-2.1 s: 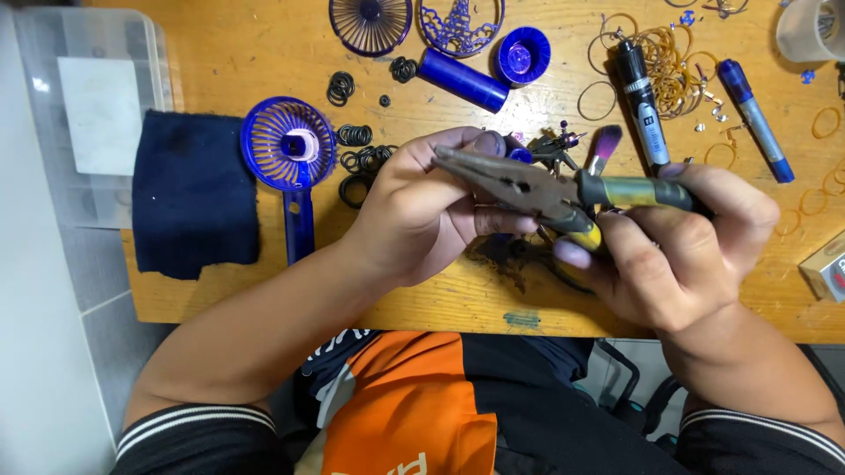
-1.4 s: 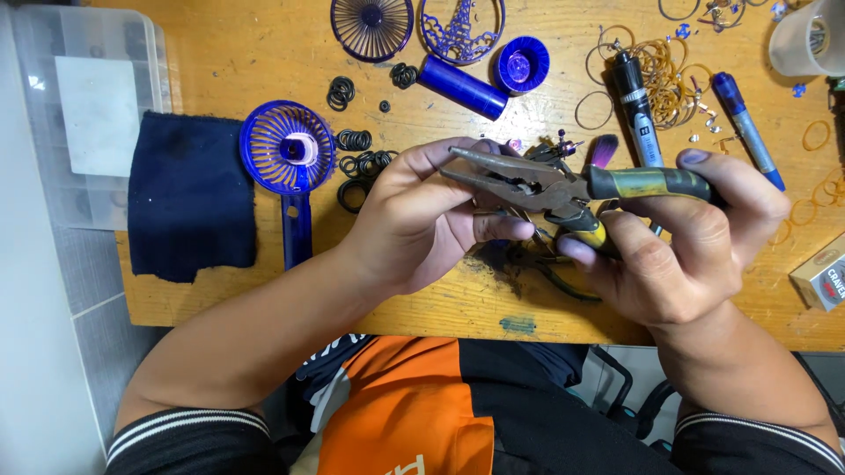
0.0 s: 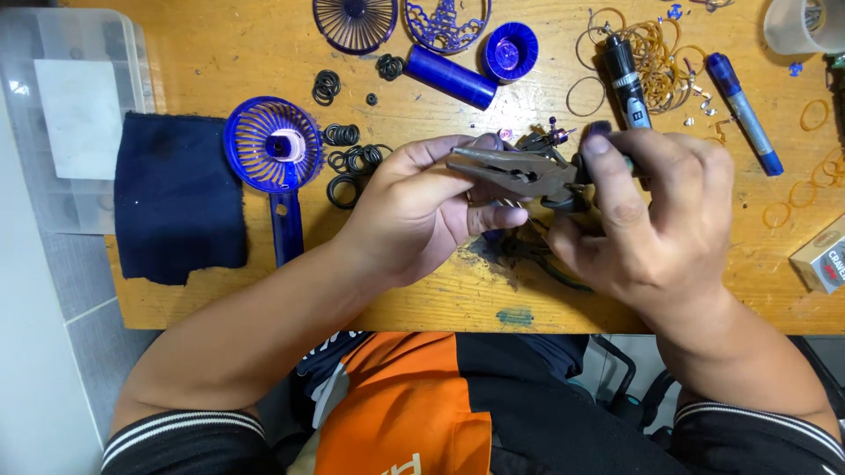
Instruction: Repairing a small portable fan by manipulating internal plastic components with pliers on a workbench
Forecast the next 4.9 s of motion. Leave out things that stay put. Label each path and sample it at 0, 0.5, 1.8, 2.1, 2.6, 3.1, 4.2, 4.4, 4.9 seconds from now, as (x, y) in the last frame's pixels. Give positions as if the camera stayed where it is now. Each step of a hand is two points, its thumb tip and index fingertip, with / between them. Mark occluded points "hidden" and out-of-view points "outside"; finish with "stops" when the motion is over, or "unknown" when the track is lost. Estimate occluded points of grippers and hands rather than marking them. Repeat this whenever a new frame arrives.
needle-nose pliers with yellow and green handles: (554, 179) (557, 184) (537, 173) (536, 173) (535, 170) (551, 170) (575, 153) (554, 164) (552, 172)
left hand: (484, 167)/(500, 149) (487, 176)/(506, 163) (481, 161)/(504, 158) (481, 161)/(505, 159) (483, 160)/(504, 156) (488, 167)/(504, 151) (476, 157)/(490, 137) (479, 160)/(498, 147) (475, 173)/(478, 139)
right hand: (561, 205)/(600, 140) (540, 209)/(588, 135) (544, 180)/(575, 143) (543, 183)/(575, 144) (561, 189)/(575, 143) (578, 167)/(585, 120) (572, 228)/(598, 197) (546, 239)/(586, 203) (536, 243)/(582, 205)

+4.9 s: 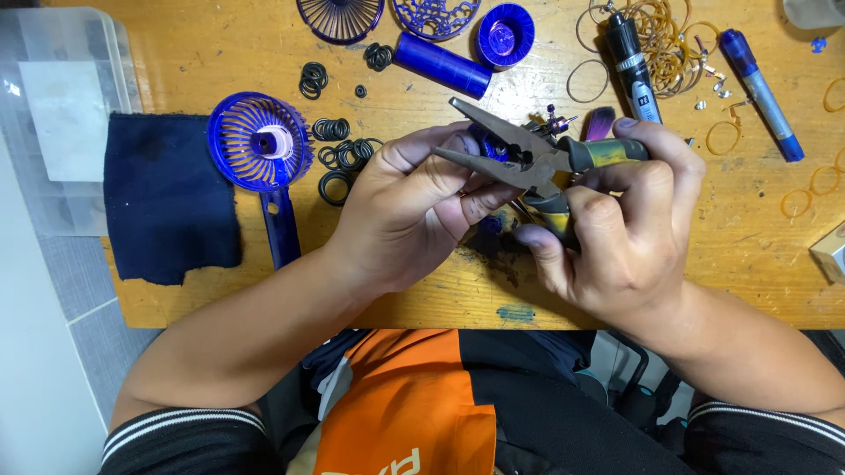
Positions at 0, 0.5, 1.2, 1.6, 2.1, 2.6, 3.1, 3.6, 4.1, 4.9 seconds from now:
needle-nose pliers with yellow and green handles: (547, 165) (544, 162) (549, 176) (548, 162) (551, 164) (540, 155) (540, 151) (700, 129) (660, 116) (663, 121)
small blue cylindrical motor housing: (492, 145) (486, 139) (488, 146) (487, 135) (491, 138) (499, 145) (506, 152) (514, 159) (532, 185) (525, 186)
left hand: (466, 167)/(467, 131) (466, 153)/(484, 131) (472, 165)/(488, 141) (468, 151)/(484, 132) (470, 152)/(485, 135) (476, 145)/(492, 131) (474, 143)/(488, 127) (492, 159)/(513, 153) (526, 188)/(537, 185) (526, 218)/(527, 190)
right hand: (529, 241)/(580, 199) (516, 218)/(578, 185) (508, 251)/(590, 208) (523, 223)/(584, 191) (536, 209)/(597, 187) (549, 197)/(579, 140) (556, 201)/(579, 133) (583, 183)/(615, 145) (558, 195)/(578, 137) (565, 198)/(577, 141)

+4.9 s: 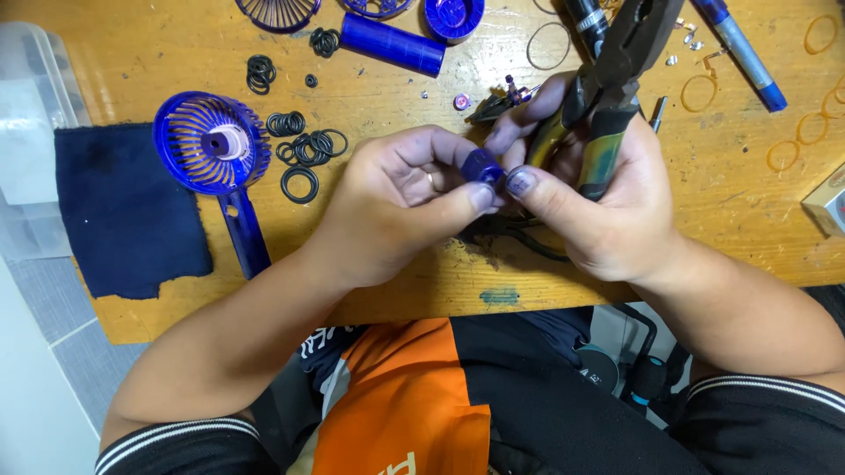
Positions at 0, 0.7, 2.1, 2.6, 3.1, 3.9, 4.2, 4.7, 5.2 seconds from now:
needle-nose pliers with yellow and green handles: (611, 86) (608, 107) (531, 142) (513, 150) (517, 148) (526, 152) (523, 145) (510, 130) (509, 127)
small blue cylindrical motor housing: (482, 169) (486, 170) (455, 132) (457, 148) (452, 142) hidden hidden hidden hidden
left hand: (485, 202)/(485, 172) (484, 191)/(484, 156) (428, 163)/(436, 128) (425, 156)/(433, 133) (422, 168)/(428, 120) (427, 165)/(445, 133) (443, 151)/(465, 118) (434, 125)/(449, 110) (435, 123)/(449, 107)
right hand: (518, 177)/(528, 116) (507, 187)/(536, 124) (524, 202)/(575, 163) (506, 196)/(562, 165) (516, 176)/(573, 156) (508, 194)/(584, 97) (518, 170)/(543, 106) (503, 149)/(531, 100) (496, 147)/(524, 101)

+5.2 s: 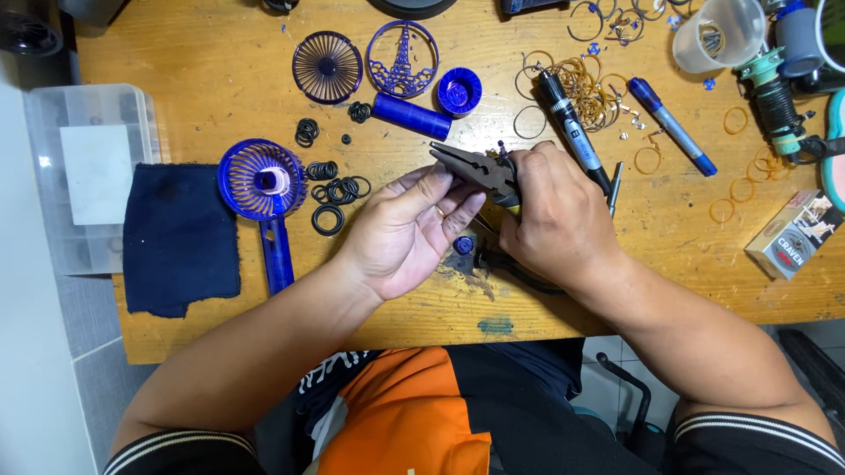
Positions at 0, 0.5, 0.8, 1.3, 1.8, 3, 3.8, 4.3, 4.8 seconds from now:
needle-nose pliers with yellow and green handles: (503, 181) (506, 179) (510, 190) (512, 196) (510, 200) (509, 200) (556, 163) (585, 165) (582, 180)
small blue cylindrical motor housing: hidden hidden hidden (467, 205) (467, 208) hidden (471, 188) (487, 195) (479, 196)
left hand: (447, 172)/(459, 160) (447, 172)/(460, 161) (449, 184)/(473, 191) (452, 185)/(475, 200) (453, 187)/(478, 199) (458, 201)/(482, 196) (460, 189)/(478, 185) (485, 218)/(466, 183) (475, 205)/(482, 204)
right hand: (493, 196)/(515, 161) (509, 200)/(518, 158) (507, 205)/(518, 166) (513, 209)/(521, 171) (514, 212)/(520, 173) (522, 212)/(520, 177) (543, 180)/(549, 137) (516, 206)/(534, 178) (505, 218)/(530, 185)

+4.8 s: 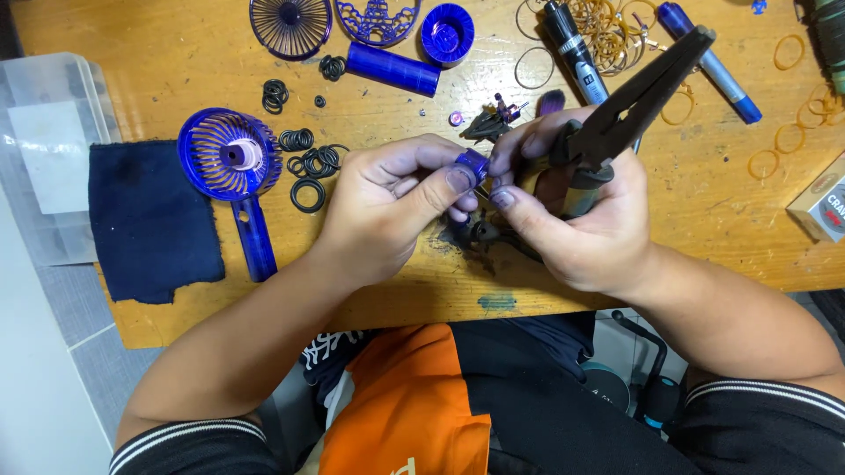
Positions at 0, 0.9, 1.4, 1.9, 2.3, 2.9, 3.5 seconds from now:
needle-nose pliers with yellow and green handles: (590, 149) (719, 168) (708, 156) hidden hidden hidden (708, 181)
small blue cylindrical motor housing: (471, 166) (440, 144) (442, 237) (426, 230) (418, 225) (424, 223) (425, 239)
left hand: (466, 177)/(475, 175) (427, 147)/(456, 107) (449, 260)/(454, 203) (442, 243)/(433, 215) (437, 235)/(425, 211) (433, 236)/(430, 203) (429, 238)/(436, 223)
right hand: (500, 193)/(529, 153) (695, 196)/(741, 168) (687, 195)/(736, 172) (540, 76)/(515, 51) outside unknown

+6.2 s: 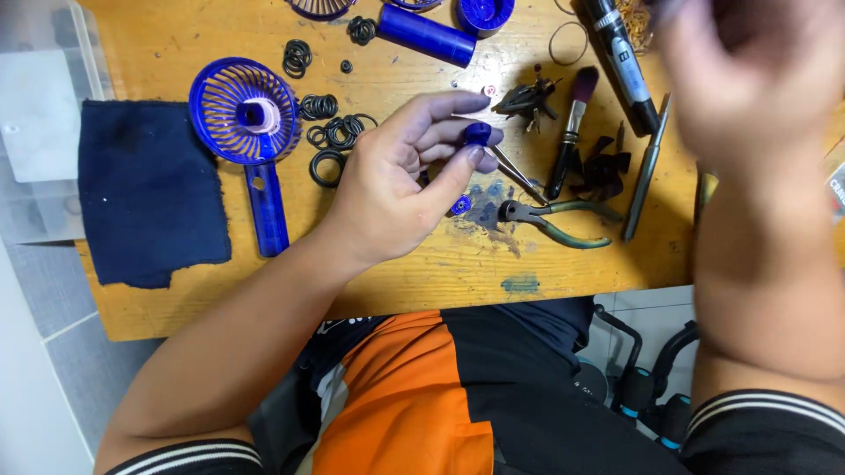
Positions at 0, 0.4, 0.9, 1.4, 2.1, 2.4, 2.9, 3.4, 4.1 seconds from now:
small round blue plastic cap: (477, 135) (487, 144) (484, 146) (489, 147) (489, 141) (492, 143) (495, 146) (497, 147) (503, 153)
left hand: (477, 158)/(483, 104) (487, 154)/(503, 119) (476, 162)/(491, 110) (484, 154)/(499, 118) (486, 157)/(479, 123) (490, 157)/(487, 130) (493, 159)/(489, 133) (493, 159)/(494, 136) (488, 167)/(496, 149)
right hand: outside/(688, 5) (517, 135)/(512, 128) (513, 157)/(538, 111) (520, 152)/(539, 120) (510, 144)/(513, 139) (512, 143)/(513, 135) (511, 143)/(521, 138) (512, 137)/(511, 135) (509, 145)/(501, 140)

